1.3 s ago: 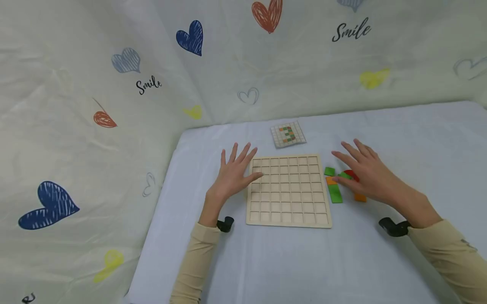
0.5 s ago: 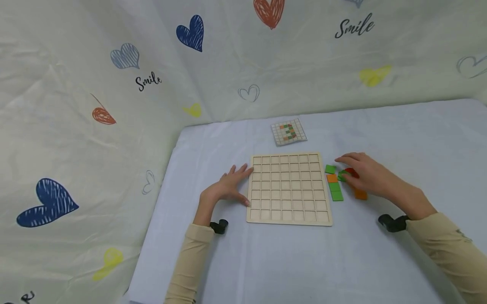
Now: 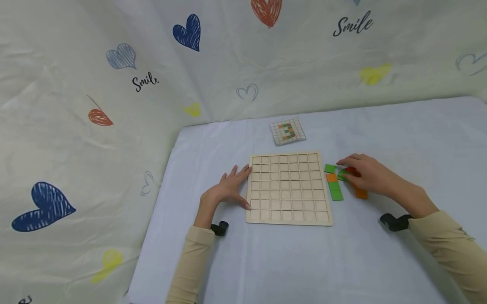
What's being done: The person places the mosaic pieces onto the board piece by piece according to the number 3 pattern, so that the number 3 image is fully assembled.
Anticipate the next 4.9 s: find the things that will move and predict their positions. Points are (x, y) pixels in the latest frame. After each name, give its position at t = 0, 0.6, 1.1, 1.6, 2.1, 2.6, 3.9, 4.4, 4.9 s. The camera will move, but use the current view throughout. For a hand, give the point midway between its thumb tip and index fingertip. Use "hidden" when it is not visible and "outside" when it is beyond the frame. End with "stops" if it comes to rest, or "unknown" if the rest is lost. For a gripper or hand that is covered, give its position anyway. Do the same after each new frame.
wooden grid board: (288, 188) (291, 187) (293, 187) (294, 187) (294, 187) hidden (298, 187) stops
orange square tile: (353, 180) (355, 183) (356, 182) (354, 179) (341, 174) (329, 169) (290, 164) (281, 165) (280, 166)
right hand: (348, 172) (363, 186) (361, 185) (357, 184) (350, 176) (336, 171) (297, 165) (288, 165) (287, 166)

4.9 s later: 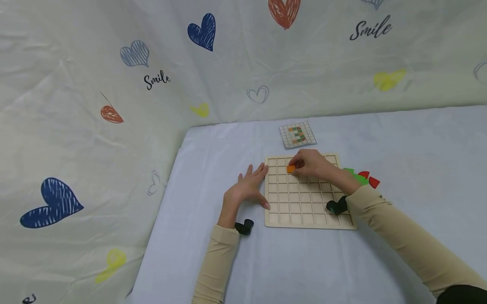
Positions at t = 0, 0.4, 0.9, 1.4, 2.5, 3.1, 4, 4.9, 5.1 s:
green square tile: (349, 172) (349, 172) (349, 172) (349, 172) (349, 172) (351, 172) (351, 171) (328, 169) (322, 170)
right hand: (298, 170) (298, 170) (302, 170) (320, 169) (360, 173) (358, 172) (354, 171) (336, 170) (331, 170)

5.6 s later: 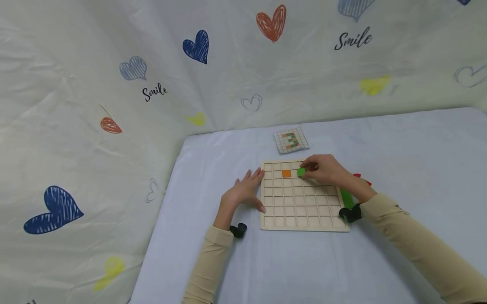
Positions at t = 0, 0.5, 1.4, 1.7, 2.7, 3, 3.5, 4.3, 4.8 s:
right hand: (309, 173) (304, 173) (303, 175) (307, 172) (352, 171) (360, 174) (362, 178) stops

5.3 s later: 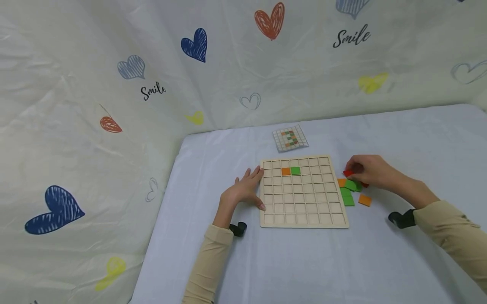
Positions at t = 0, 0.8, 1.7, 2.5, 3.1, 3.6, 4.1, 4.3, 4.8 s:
red quarter-circle tile: (348, 173) (343, 170) (319, 169) (305, 170) stops
right hand: (356, 175) (349, 173) (323, 168) (309, 168) (310, 168) (316, 167) (329, 168) (335, 170) (344, 176)

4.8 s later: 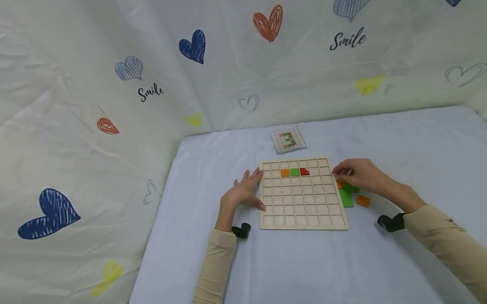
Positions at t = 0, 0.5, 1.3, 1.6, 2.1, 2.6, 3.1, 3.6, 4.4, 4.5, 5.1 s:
green square tile: (350, 187) (350, 187) (350, 185) (349, 185) (351, 183) (346, 178) (336, 178) (322, 177) (309, 178) (308, 178) (305, 179)
right hand: (343, 177) (347, 182) (347, 185) (350, 186) (353, 186) (353, 179) (342, 180) (328, 178) (316, 178) (315, 179) (312, 181)

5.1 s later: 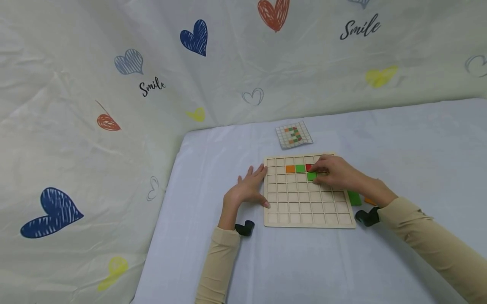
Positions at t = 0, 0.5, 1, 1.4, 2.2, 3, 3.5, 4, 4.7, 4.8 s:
orange square tile: (349, 182) (349, 182) (349, 182) (349, 182) (349, 182) (349, 181) (349, 180) (349, 179) (336, 177) (335, 176)
right hand: (318, 178) (319, 178) (321, 177) (333, 177) (353, 181) (355, 183) (352, 181) (353, 179) (344, 178) (344, 178)

